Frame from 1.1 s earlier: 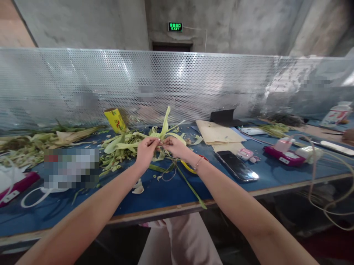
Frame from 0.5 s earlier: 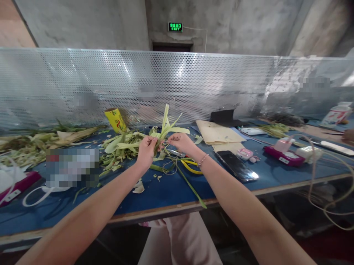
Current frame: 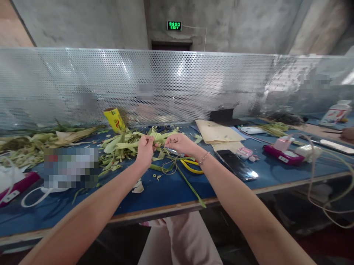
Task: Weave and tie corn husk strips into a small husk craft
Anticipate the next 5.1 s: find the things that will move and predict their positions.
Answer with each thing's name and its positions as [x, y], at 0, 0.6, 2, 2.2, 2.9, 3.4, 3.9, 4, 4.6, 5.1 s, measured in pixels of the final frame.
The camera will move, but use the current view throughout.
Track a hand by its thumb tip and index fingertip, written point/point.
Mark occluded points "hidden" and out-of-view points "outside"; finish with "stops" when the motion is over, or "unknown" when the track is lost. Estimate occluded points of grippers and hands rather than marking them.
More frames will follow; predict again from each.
bundle of pale green corn husk strips: [159, 139] [163, 139] [155, 141] [154, 141] [159, 142] [162, 147] stops
thin husk tying string: [170, 163] [169, 163] [163, 168] [163, 167] [168, 163] stops
left hand: [154, 136]/[151, 140] [160, 142]/[158, 143] unknown
right hand: [165, 146]/[168, 148] [159, 145]/[165, 150] [155, 151]/[152, 154] [154, 152]/[154, 156] [166, 141]/[167, 144] [166, 146]/[168, 147] [167, 145]/[167, 143] stops

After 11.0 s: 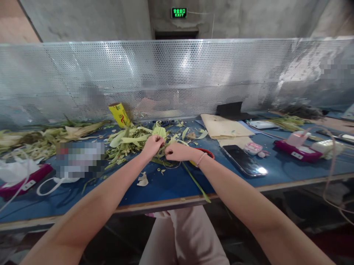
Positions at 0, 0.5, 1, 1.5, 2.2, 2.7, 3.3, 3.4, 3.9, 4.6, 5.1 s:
bundle of pale green corn husk strips: [166, 144] [165, 137] [157, 135] [154, 132] [154, 132] [151, 130] [132, 125] [123, 125] [109, 126] [151, 126] [152, 127]
red and yellow handled scissors: [195, 159] [195, 159] [190, 156] [190, 155] [189, 156] [190, 125] [195, 130] [196, 130] [211, 119] [176, 135] [176, 135]
thin husk tying string: [172, 161] [174, 156] [171, 156] [170, 155] [169, 155] [176, 143] [176, 144] [177, 144] [182, 150] hidden hidden
left hand: [164, 140]/[163, 143] [164, 143]/[161, 140] [155, 140]/[155, 135] [154, 137]/[152, 132] [155, 137]/[153, 133] [152, 134]/[149, 133] [136, 128]/[133, 126] [129, 127]/[125, 124] [117, 126]/[110, 127] [152, 130]/[151, 130] [152, 132]/[151, 129]
right hand: [169, 156]/[174, 157] [186, 147]/[189, 148] [196, 159]/[195, 153] [196, 152]/[192, 151] [195, 160]/[197, 157] [198, 132]/[199, 127] [201, 133]/[200, 126] [204, 132]/[203, 125] [207, 123]/[215, 120] [177, 141]/[180, 131] [178, 140]/[182, 132]

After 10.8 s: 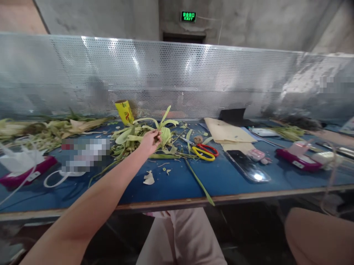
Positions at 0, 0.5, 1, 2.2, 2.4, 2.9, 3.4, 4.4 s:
bundle of pale green corn husk strips: [159, 128] [158, 127] [160, 126] [160, 126] [160, 125] [160, 124] [161, 125] [170, 132]
left hand: [159, 132]/[158, 131] [157, 128]/[158, 129] [160, 129]/[157, 130] [159, 129]/[158, 130] [158, 129]/[158, 130] [159, 130]/[159, 130] [160, 130]/[158, 131] [169, 139]/[166, 139]

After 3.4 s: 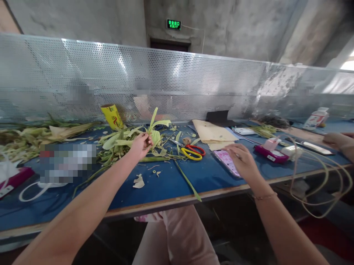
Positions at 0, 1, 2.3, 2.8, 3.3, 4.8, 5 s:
bundle of pale green corn husk strips: [150, 130] [159, 136] [158, 136] [159, 138] [158, 139] [158, 139] [154, 139]
left hand: [150, 134]/[148, 136] [158, 143]/[155, 143] [155, 141]/[155, 144] unknown
right hand: [227, 151]/[220, 151] [166, 135]/[168, 135] [175, 130]/[177, 132] [153, 162]/[145, 165] [158, 142]/[158, 149] [166, 135]/[164, 138] [161, 145]/[155, 144]

